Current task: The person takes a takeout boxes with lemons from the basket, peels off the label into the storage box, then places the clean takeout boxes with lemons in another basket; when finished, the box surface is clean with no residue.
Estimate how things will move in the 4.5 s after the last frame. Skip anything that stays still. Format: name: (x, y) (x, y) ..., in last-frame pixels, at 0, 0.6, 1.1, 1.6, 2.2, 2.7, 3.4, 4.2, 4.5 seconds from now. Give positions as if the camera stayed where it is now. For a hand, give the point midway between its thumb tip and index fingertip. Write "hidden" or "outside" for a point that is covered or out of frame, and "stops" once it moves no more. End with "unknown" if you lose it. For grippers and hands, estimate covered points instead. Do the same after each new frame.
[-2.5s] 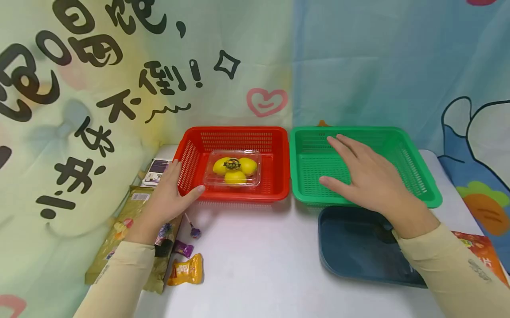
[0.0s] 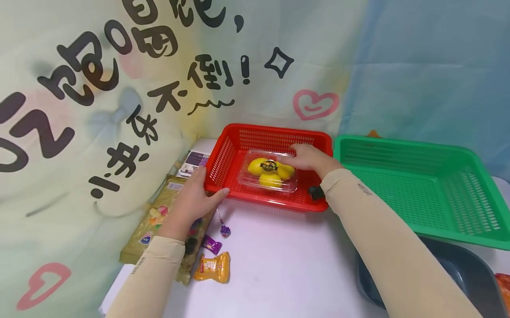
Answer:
clear plastic box of lemons: (269, 171) (268, 172) (266, 172) (265, 172) (264, 170) (263, 164) (271, 159) (289, 178) (299, 190)
round black and gold label sticker: (269, 166) (269, 166) (267, 167) (265, 168) (263, 165) (262, 159) (271, 154) (289, 170) (299, 184)
right hand: (291, 155) (289, 162) (287, 165) (286, 161) (286, 157) (286, 150) (296, 144) (315, 155) (324, 168)

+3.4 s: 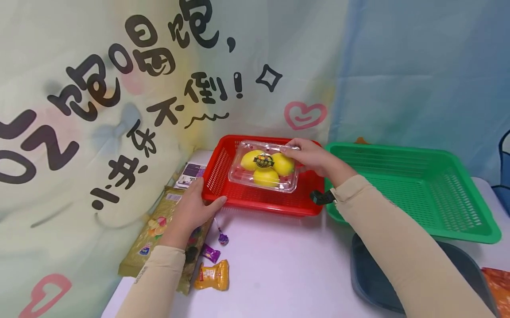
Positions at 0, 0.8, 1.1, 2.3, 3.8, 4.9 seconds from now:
clear plastic box of lemons: (264, 166) (281, 182) (289, 192) (302, 253) (293, 265) (292, 265)
round black and gold label sticker: (264, 161) (280, 175) (289, 187) (300, 250) (292, 259) (291, 258)
right hand: (287, 152) (305, 161) (314, 172) (323, 227) (314, 242) (313, 241)

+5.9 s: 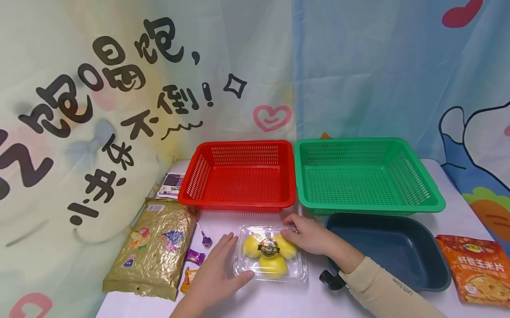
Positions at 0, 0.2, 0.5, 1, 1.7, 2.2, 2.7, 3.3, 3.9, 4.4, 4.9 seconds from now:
right hand: (288, 228) (287, 227) (287, 227) (282, 219) (263, 231) (262, 246) (263, 247) (266, 246) (267, 244) stops

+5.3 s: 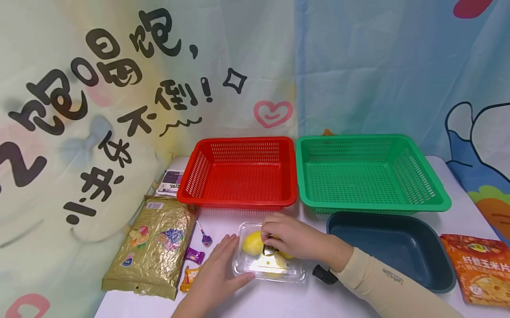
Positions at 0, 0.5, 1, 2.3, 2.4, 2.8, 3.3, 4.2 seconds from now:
round black and gold label sticker: (270, 248) (270, 248) (273, 247) (278, 245) (278, 244) (292, 234) (317, 225) (347, 236)
right hand: (272, 242) (272, 242) (275, 241) (283, 236) (285, 235) (301, 226) (326, 217) (351, 227)

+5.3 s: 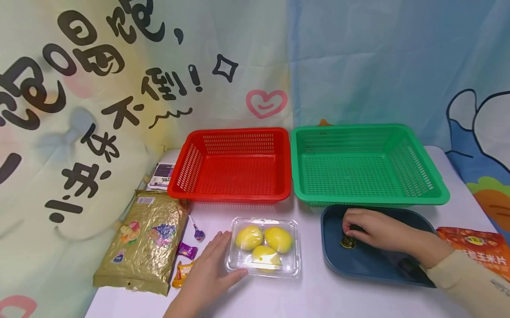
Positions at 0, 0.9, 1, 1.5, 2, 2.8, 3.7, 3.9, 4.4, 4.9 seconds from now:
right hand: (349, 232) (343, 231) (343, 231) (342, 232) (348, 236) (378, 199) (428, 175) (429, 178) stops

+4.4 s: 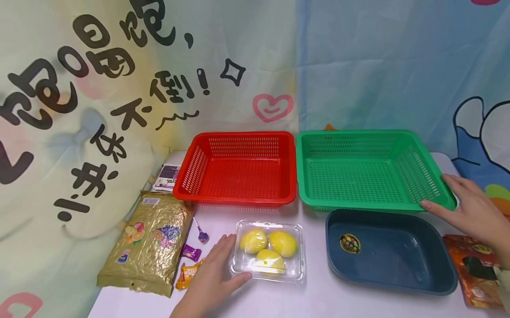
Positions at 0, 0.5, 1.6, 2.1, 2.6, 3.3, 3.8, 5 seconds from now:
clear plastic box of lemons: (268, 251) (268, 251) (270, 251) (269, 252) (271, 238) (288, 213) (305, 186) (353, 167)
left hand: (250, 250) (243, 249) (246, 256) (244, 255) (244, 238) (256, 207) (274, 177) (325, 151)

